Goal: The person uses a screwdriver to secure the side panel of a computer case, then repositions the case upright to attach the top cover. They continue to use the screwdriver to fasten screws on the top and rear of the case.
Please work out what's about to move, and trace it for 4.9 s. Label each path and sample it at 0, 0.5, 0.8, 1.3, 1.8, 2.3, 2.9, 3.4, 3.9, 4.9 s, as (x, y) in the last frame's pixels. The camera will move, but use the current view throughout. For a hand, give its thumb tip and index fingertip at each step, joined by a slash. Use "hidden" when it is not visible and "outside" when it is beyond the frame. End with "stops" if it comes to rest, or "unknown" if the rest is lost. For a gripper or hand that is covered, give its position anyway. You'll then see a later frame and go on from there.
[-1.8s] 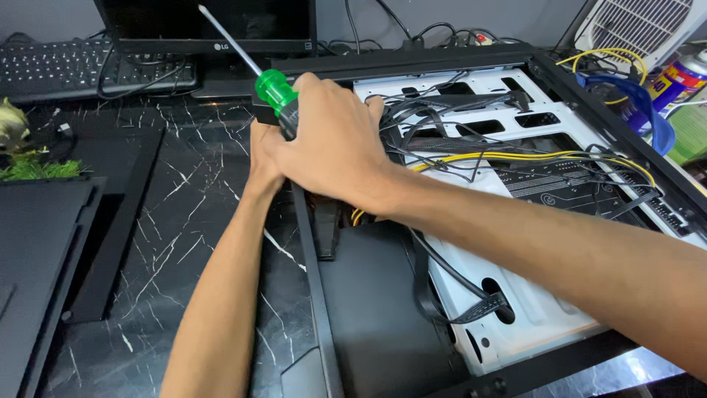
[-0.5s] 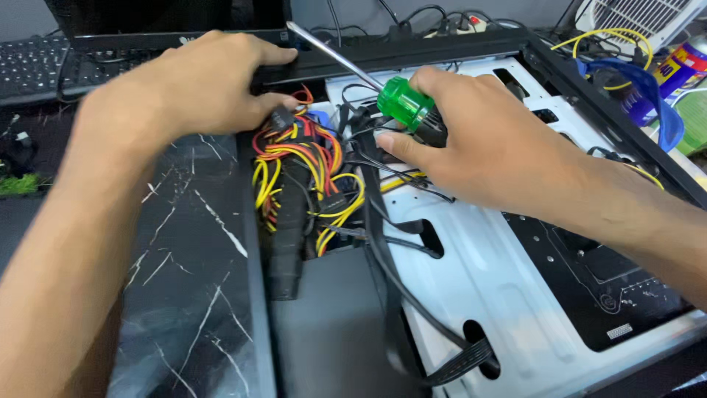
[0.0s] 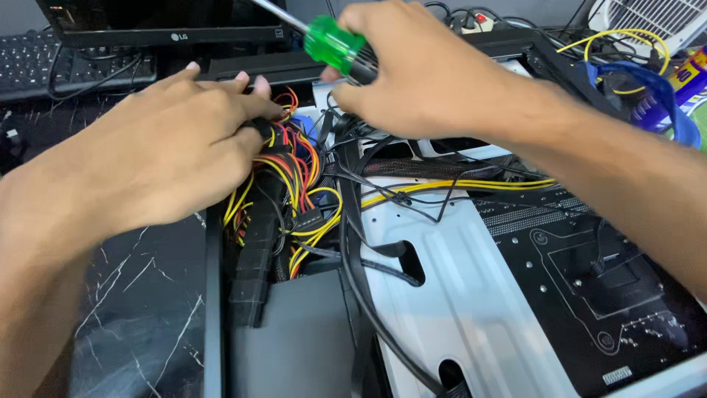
green-handled screwdriver: (324, 40) (278, 49) (279, 38) (363, 57) (385, 74) (385, 121) (405, 130) (415, 122) (418, 135) (555, 89)
left hand: (246, 145)/(275, 108) (234, 148)/(280, 109) (231, 149)/(274, 80) (222, 146)/(243, 147) (206, 144)/(239, 143) (211, 130)/(228, 162) (218, 120)/(235, 155) (239, 90)/(256, 62) (299, 95)/(335, 58) (316, 85)/(332, 88)
right hand: (342, 95)/(344, 91) (286, 105)/(296, 98) (289, 110)/(283, 92) (353, 107)/(372, 96) (359, 109)/(402, 99) (381, 151)/(406, 136) (400, 161)/(416, 138) (407, 152)/(423, 135) (406, 163)/(417, 145) (532, 119)/(544, 83)

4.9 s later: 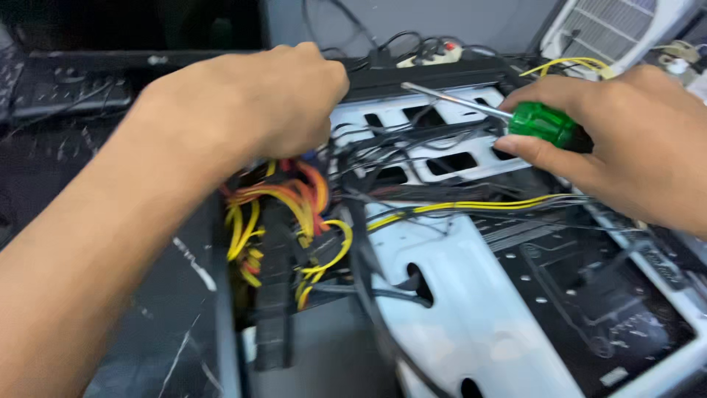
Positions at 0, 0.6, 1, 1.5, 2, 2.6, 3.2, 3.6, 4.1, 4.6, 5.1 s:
green-handled screwdriver: (525, 119) (601, 165) (586, 159) (579, 158) (585, 147) (540, 124) hidden hidden hidden hidden hidden
left hand: (297, 116)/(312, 117) (380, 104)/(384, 63) (342, 96)/(360, 49) (351, 100)/(366, 54) (353, 96)/(369, 54) (466, 69)/(433, 68) (495, 64)/(471, 77) (495, 67)/(468, 84) (471, 119)/(443, 86) (480, 114)/(429, 124) (473, 147)/(458, 135)
right hand: (507, 147)/(514, 113) (580, 187)/(626, 182) (572, 176)/(600, 174) (567, 175)/(603, 172) (571, 159)/(605, 155) (541, 145)/(552, 133) (532, 133)/(530, 132) (513, 133)/(519, 129) (509, 130)/(521, 121) (500, 128)/(513, 122) (499, 127)/(515, 122)

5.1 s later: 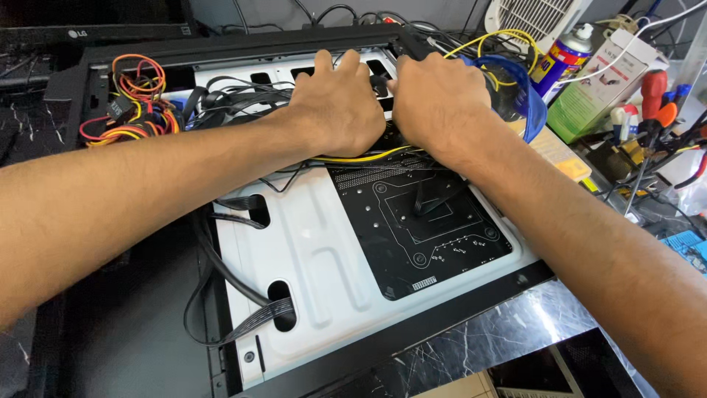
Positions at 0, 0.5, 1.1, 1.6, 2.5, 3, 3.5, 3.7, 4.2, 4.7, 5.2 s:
green-handled screwdriver: hidden hidden (426, 52) outside (322, 22) (343, 19) (269, 71) (188, 90) outside outside outside
black mesh front panel: (249, 45) (249, 45) (249, 45) (267, 28) (250, 23) (14, 120) outside outside outside outside outside
left hand: (365, 108)/(361, 100) (373, 104)/(359, 101) outside (274, 44)/(265, 52) (244, 7)/(220, 25) unknown
right hand: (393, 90)/(412, 87) (407, 86)/(408, 85) (411, 66)/(447, 74) outside/(323, 27) (297, 38)/(336, 48) (315, 37)/(346, 46) (253, 117)/(291, 78) (177, 140)/(222, 102) outside outside outside

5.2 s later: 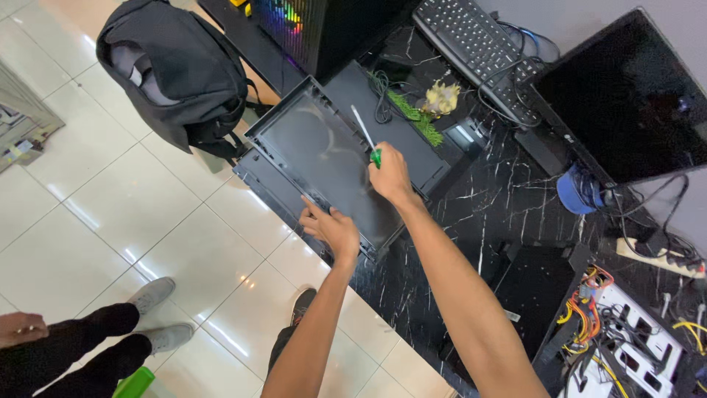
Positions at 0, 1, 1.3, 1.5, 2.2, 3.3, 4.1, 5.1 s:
green-handled screwdriver: (376, 156) outside outside outside hidden outside outside outside
black computer case: (602, 337) (602, 337) (570, 350) (545, 327) (535, 314) (695, 384) (671, 342) (621, 315)
left hand: (328, 211)/(297, 196) (607, 325)/(571, 289) (609, 322)/(570, 293) (624, 387)/(612, 365) outside/(684, 391) outside outside outside
right hand: (373, 162)/(372, 155) outside outside outside/(638, 389) (622, 384)/(601, 379) outside outside outside

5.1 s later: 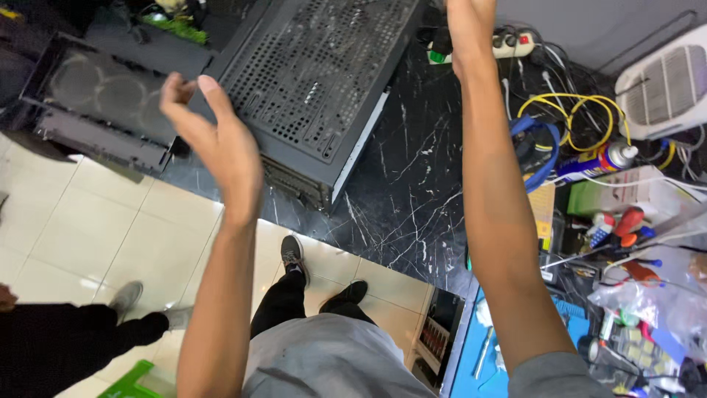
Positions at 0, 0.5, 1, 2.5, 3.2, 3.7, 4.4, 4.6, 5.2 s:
green-handled screwdriver: (461, 33) (481, 28) (480, 122) (460, 5) (456, 3) stops
black computer case: (309, 77) (316, 84) (332, 79) (336, 86) (333, 91) (333, 86) (331, 87) (328, 92) (333, 83)
left hand: (202, 90)/(183, 81) (154, 34)/(192, 25) outside outside outside outside outside outside outside
right hand: outside (445, 15)/(470, 25) (451, 98)/(468, 125) (451, 3)/(461, 24) (447, 6)/(458, 27) (445, 4)/(457, 25) (443, 8)/(457, 27) (443, 9)/(456, 29) (440, 1)/(455, 21)

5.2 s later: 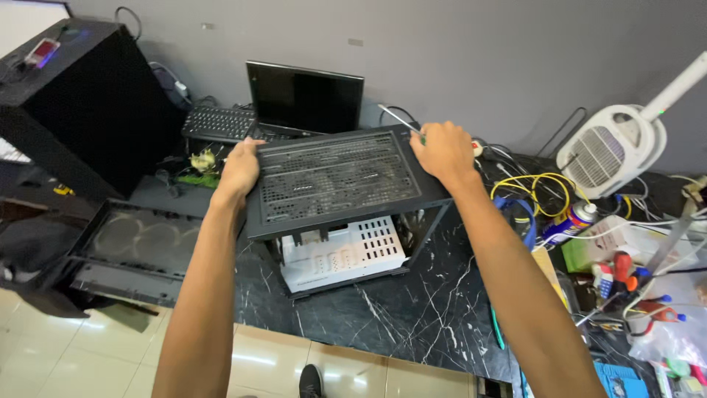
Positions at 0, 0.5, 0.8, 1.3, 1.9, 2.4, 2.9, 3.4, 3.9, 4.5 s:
green-handled screwdriver: (422, 137) (423, 136) (439, 133) (452, 150) (450, 149) (294, 154) (310, 154) (399, 165) (464, 121) (306, 329)
black computer case: (342, 201) (345, 200) (348, 201) (356, 201) (346, 202) (346, 202) (346, 202) (336, 200) (377, 196) (367, 212)
left hand: (248, 144)/(267, 148) (249, 144)/(267, 147) (259, 164)/(241, 158) (221, 196)/(227, 174) (219, 225)/(210, 224) (240, 251)/(254, 260) (241, 158)/(251, 162) (274, 136)/(277, 135) (293, 201)/(297, 193) (269, 293)/(296, 289)
right hand: (413, 137)/(426, 146) (415, 134)/(431, 151) (420, 131)/(441, 152) (430, 149)/(450, 172) (435, 170)/(452, 154) (291, 177)/(299, 156) (304, 172)/(312, 148) (394, 172)/(404, 156) (448, 114)/(456, 118) (298, 349)/(296, 328)

